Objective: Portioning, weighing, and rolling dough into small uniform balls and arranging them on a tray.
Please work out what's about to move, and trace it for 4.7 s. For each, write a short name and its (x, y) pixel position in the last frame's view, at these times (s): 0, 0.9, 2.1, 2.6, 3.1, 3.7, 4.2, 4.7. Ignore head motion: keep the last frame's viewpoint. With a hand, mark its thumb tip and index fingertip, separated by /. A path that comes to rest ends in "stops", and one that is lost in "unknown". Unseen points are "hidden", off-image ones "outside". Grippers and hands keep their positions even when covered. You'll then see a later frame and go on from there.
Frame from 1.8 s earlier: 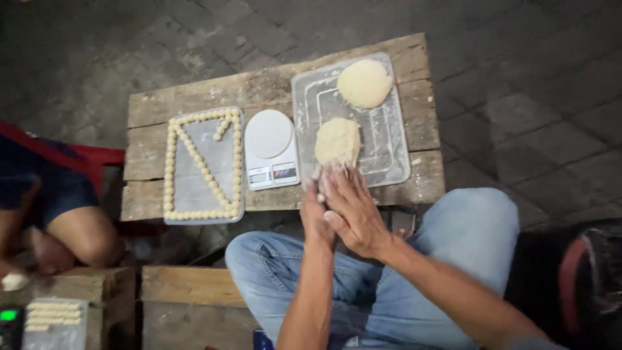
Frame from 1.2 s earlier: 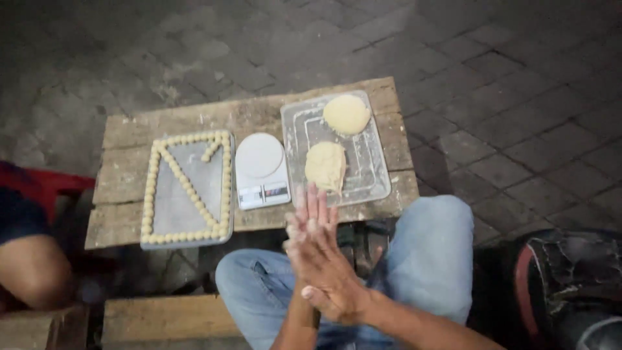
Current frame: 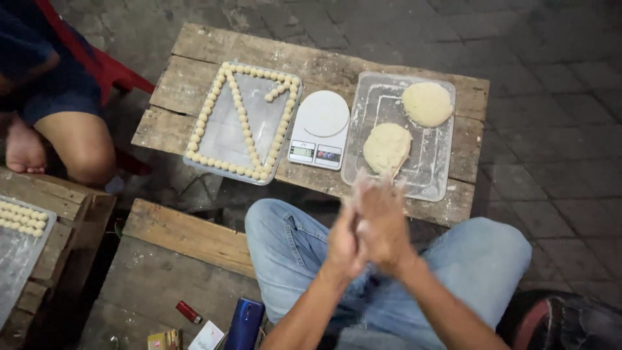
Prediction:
left hand: (363, 206)/(369, 199) (265, 109)/(258, 95) (268, 107)/(257, 87) (274, 104)/(271, 79) (268, 103)/(260, 78) (366, 171)/(368, 169) (384, 184)/(367, 167) (389, 189)/(367, 171)
right hand: (355, 224)/(353, 181) (417, 168)/(417, 157) (407, 169)/(412, 162) (407, 170)/(409, 164) (414, 166)/(416, 162) (420, 148)/(422, 144) (385, 174)/(414, 136) (375, 170)/(373, 135)

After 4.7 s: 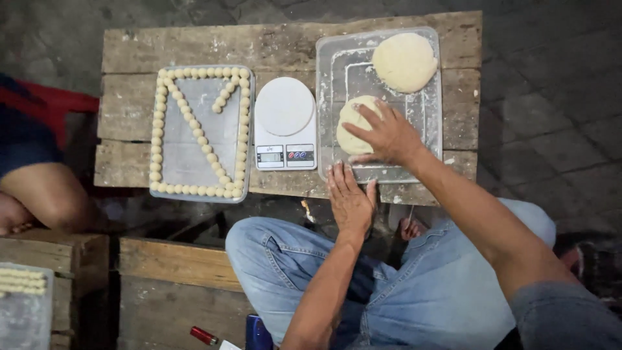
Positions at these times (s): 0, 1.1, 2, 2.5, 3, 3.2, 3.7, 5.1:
kneaded dough lump: (360, 124) (364, 128) (363, 132) (352, 99) (360, 139) (355, 137) (341, 89) (339, 96)
left hand: (375, 180)/(346, 165) (380, 184)/(355, 164) (372, 182)/(349, 162) (378, 182)/(349, 164) (378, 182)/(350, 162) (377, 181)/(350, 163) (378, 180)/(347, 161) (378, 195)/(348, 166)
right hand: (354, 163)/(342, 123) (360, 163)/(345, 132) (355, 178)/(370, 144) (336, 100)/(348, 77) (371, 184)/(374, 159) (351, 169)/(341, 146) (322, 61)/(323, 46) (311, 63)/(315, 29)

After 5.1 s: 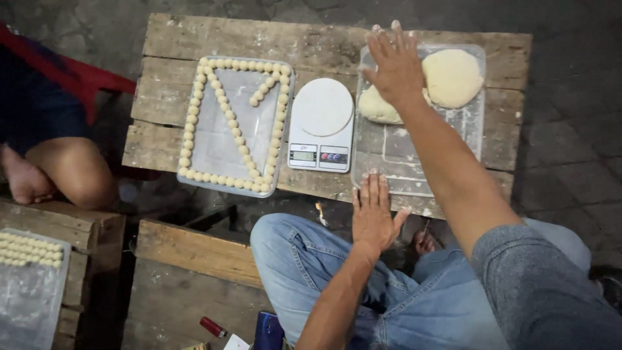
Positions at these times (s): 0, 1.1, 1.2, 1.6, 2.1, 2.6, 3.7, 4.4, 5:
kneaded dough lump: (383, 105) (401, 154) (403, 158) (391, 150) (391, 145) (391, 145) (391, 145) (401, 137) (384, 139)
floury clear plastic lid: (418, 121) (425, 136) (426, 135) (425, 138) (422, 131) (410, 128) stops
left hand: (409, 209)/(382, 176) (409, 211)/(380, 178) (410, 211)/(380, 179) (412, 215)/(379, 180) (394, 219)/(369, 190) (385, 220)/(363, 194) (154, 343)/(178, 296) (397, 137)/(398, 118) (417, 127)/(410, 99)
right hand: (360, 70)/(368, 36) (399, 171)/(420, 137) (395, 172)/(428, 129) (376, 128)/(383, 111) (466, 152)/(478, 143) (479, 161)/(481, 152) unknown

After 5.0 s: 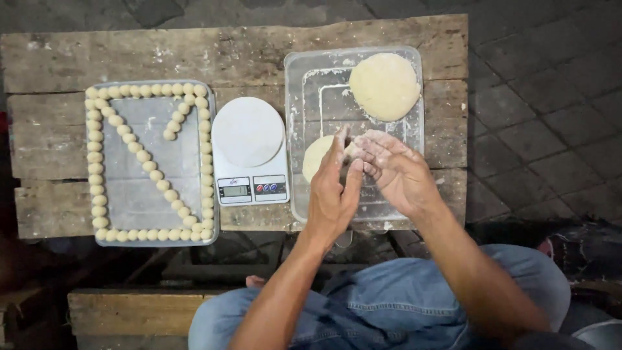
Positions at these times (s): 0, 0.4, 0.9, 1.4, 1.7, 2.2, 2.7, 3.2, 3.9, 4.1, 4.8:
small dough ball: hidden hidden hidden hidden hidden hidden (359, 178) (345, 158) (255, 138) (249, 139) (249, 139)
left hand: (357, 165)/(345, 131) (346, 169)/(343, 164) (341, 187)/(314, 208) unknown
right hand: (379, 158)/(366, 135) (361, 182)/(357, 152) (380, 142)/(384, 152) (372, 159)/(370, 153) (352, 190)/(355, 163) (345, 183)/(351, 164) (360, 180)/(363, 166) (385, 161)/(363, 149) (376, 152)/(382, 133) (373, 156)/(376, 139) (358, 174)/(355, 159)

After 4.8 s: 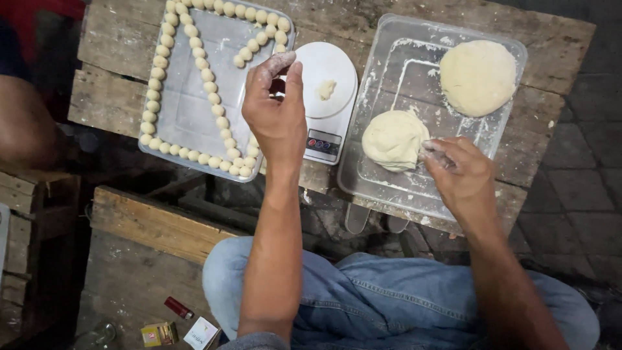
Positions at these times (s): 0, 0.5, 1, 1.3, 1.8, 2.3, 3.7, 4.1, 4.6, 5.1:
small dough ball: (327, 89) (326, 87) (395, 119) (433, 145) (445, 144) hidden hidden hidden (372, 111) (227, 65)
left hand: (293, 69)/(287, 58) (320, 96)/(306, 77) (396, 124)/(395, 113) (429, 146)/(427, 128) (448, 135)/(443, 140) (441, 177)/(445, 170) (445, 180)/(460, 177) (442, 206)/(443, 177) (381, 121)/(385, 105) (221, 70)/(223, 55)
right hand: (426, 159)/(428, 143) (419, 159)/(425, 145) (429, 152)/(440, 131) (445, 151)/(440, 148) (438, 150)/(453, 135) (470, 175)/(478, 119) (427, 169)/(448, 129) (434, 193)/(449, 137) (480, 159)/(506, 107) (479, 140)/(500, 100)

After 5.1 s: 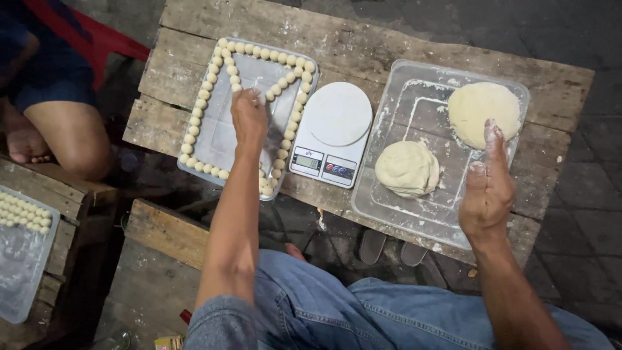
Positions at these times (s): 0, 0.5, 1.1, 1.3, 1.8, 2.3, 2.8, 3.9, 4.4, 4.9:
small torn dough piece: hidden hidden hidden hidden hidden hidden hidden (431, 189) (446, 175) (416, 162)
left hand: (254, 104)/(257, 92) (266, 108)/(266, 82) (273, 103)/(277, 72) (274, 104)/(276, 72) (256, 102)/(258, 79) (260, 103)/(260, 82) (357, 131)/(351, 135) (399, 182)/(410, 164) (428, 195)/(420, 160) (415, 169)/(412, 163)
right hand: (478, 167)/(496, 133) (461, 165)/(490, 133) (463, 163)/(490, 131) (462, 162)/(490, 132) (472, 160)/(494, 131) (469, 163)/(480, 141) (441, 196)/(447, 187) (435, 192)/(437, 181) (456, 182)/(456, 167) (454, 186)/(442, 166)

